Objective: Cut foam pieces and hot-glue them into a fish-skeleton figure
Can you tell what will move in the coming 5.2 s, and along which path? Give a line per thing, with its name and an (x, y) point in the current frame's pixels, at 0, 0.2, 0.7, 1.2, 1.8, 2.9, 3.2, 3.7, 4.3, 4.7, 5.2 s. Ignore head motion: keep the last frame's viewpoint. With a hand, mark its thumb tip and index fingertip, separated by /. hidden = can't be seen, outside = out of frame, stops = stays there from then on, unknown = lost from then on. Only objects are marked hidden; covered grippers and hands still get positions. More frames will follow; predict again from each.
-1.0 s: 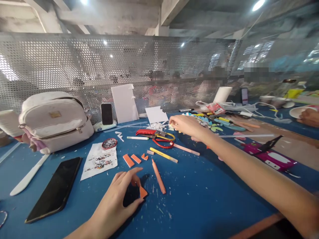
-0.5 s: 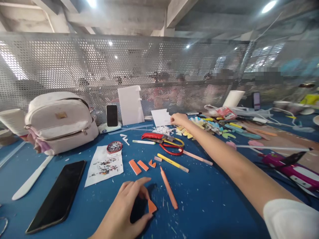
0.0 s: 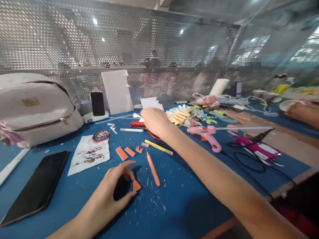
notched white foam scrap: (138, 117) (135, 126) (139, 141) (133, 163) (134, 176) (133, 178) (131, 180) (131, 180) (131, 177) (132, 176) (136, 164)
left hand: (132, 187)/(135, 163) (131, 188)/(135, 165) (130, 184)/(133, 164) (130, 184)/(129, 169) (128, 187)/(130, 163) (129, 187)/(131, 164) (130, 187)/(132, 165) (130, 186)/(132, 164) (128, 184)/(130, 162) stops
right hand: (142, 124)/(142, 118) (137, 132)/(138, 127) (141, 147)/(136, 146) (138, 168)/(133, 163) (139, 186)/(141, 181) (137, 187)/(142, 184) (137, 187)/(141, 182) (136, 188)/(141, 184) (134, 184)/(139, 179) (135, 182)/(141, 179) (137, 171)/(143, 173)

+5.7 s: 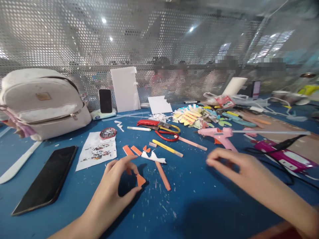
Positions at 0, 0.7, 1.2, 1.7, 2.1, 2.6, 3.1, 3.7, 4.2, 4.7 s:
orange foam triangle: (141, 181) (137, 170) (139, 175) (138, 175) (139, 176) stops
pink hot glue gun: (221, 136) (221, 131) (174, 158) (172, 159) (172, 161) (172, 161) (171, 162) (171, 163) (170, 163) (168, 164)
left hand: (134, 180)/(137, 158) (132, 170)/(131, 147) (133, 175)/(133, 150) (134, 176)/(133, 150) (134, 175)/(134, 151) (134, 176)/(134, 152) (134, 176)/(135, 152) (135, 177)/(135, 155) stops

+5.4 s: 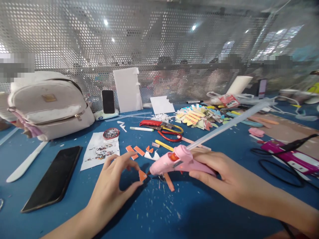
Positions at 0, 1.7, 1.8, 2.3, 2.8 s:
orange foam triangle: (142, 176) (132, 167) (132, 167) (133, 169) (134, 170)
pink hot glue gun: (178, 161) (194, 196) (190, 197) (187, 195) (187, 196)
left hand: (140, 177)/(137, 154) (126, 165)/(134, 160) (127, 166)/(135, 160) (127, 167)/(135, 159) (128, 169)/(136, 160)
right hand: (188, 170)/(179, 164) (194, 188)/(190, 183) (198, 194)/(190, 183) (194, 194)/(188, 181) (194, 192)/(188, 181)

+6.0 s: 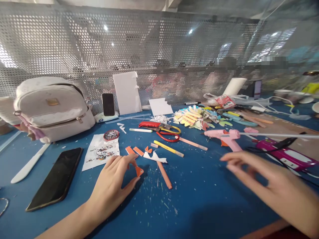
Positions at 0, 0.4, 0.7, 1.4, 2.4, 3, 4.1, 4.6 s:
notched white foam scrap: (155, 157) (155, 157) (151, 159) (153, 148) (152, 164) (150, 171) stops

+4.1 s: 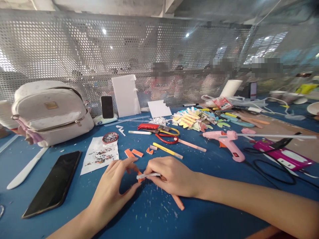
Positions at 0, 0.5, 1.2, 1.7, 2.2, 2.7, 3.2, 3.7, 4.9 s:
orange foam triangle: (141, 179) (141, 179) (140, 178) (141, 178) (141, 178) (141, 177) (139, 176) (137, 174) (127, 186)
notched white foam scrap: (149, 175) (148, 176) (149, 175) (149, 175) (149, 174) (149, 175) (151, 170) (170, 106) hidden
orange marker pen: (174, 196) (174, 196) (174, 196) (174, 196) (174, 196) (174, 196) (174, 196) (174, 196) (171, 190)
left hand: (136, 178)/(138, 163) (137, 177)/(139, 163) (136, 177)/(137, 164) (136, 177)/(138, 164) (137, 178)/(138, 165) (137, 177)/(138, 165) (136, 176)/(137, 163) (133, 175)/(134, 161) (120, 184)/(127, 163)
right hand: (149, 175)/(146, 179) (149, 175)/(147, 180) (148, 176)/(148, 179) (148, 176)/(148, 179) (149, 175)/(148, 178) (148, 176)/(147, 179) (149, 170)/(148, 171) (167, 105)/(168, 102) (169, 182)/(159, 186)

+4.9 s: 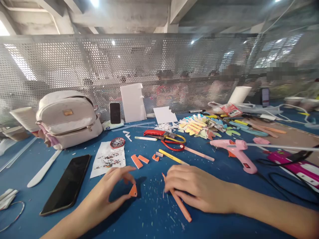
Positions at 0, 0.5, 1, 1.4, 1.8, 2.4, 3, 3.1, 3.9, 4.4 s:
orange foam triangle: (134, 192) (131, 190) (129, 191) (119, 187) (119, 187) hidden hidden hidden hidden hidden
orange marker pen: (177, 199) (172, 187) (182, 177) (188, 176) (189, 159) (196, 160) hidden hidden hidden hidden
wide orange foam strip: (137, 161) (137, 161) (137, 161) (137, 161) (137, 161) (140, 162) (155, 180) (155, 181) (159, 186) (153, 198)
left hand: (127, 190)/(134, 169) (120, 181)/(138, 165) (123, 188)/(131, 166) (113, 183)/(126, 162) (141, 170)/(141, 144) (138, 165)/(137, 141) (147, 190)/(137, 144) (148, 191)/(137, 144) (154, 197)/(142, 147) (156, 213)/(153, 161)
right hand: (175, 191)/(165, 194) (176, 205)/(176, 201) (184, 185)/(178, 181) (192, 171)/(186, 174) (193, 160)/(189, 162) (200, 160)/(190, 158) (188, 160)/(184, 161) (188, 160)/(183, 161) (187, 160)/(185, 163) (184, 160)/(182, 162)

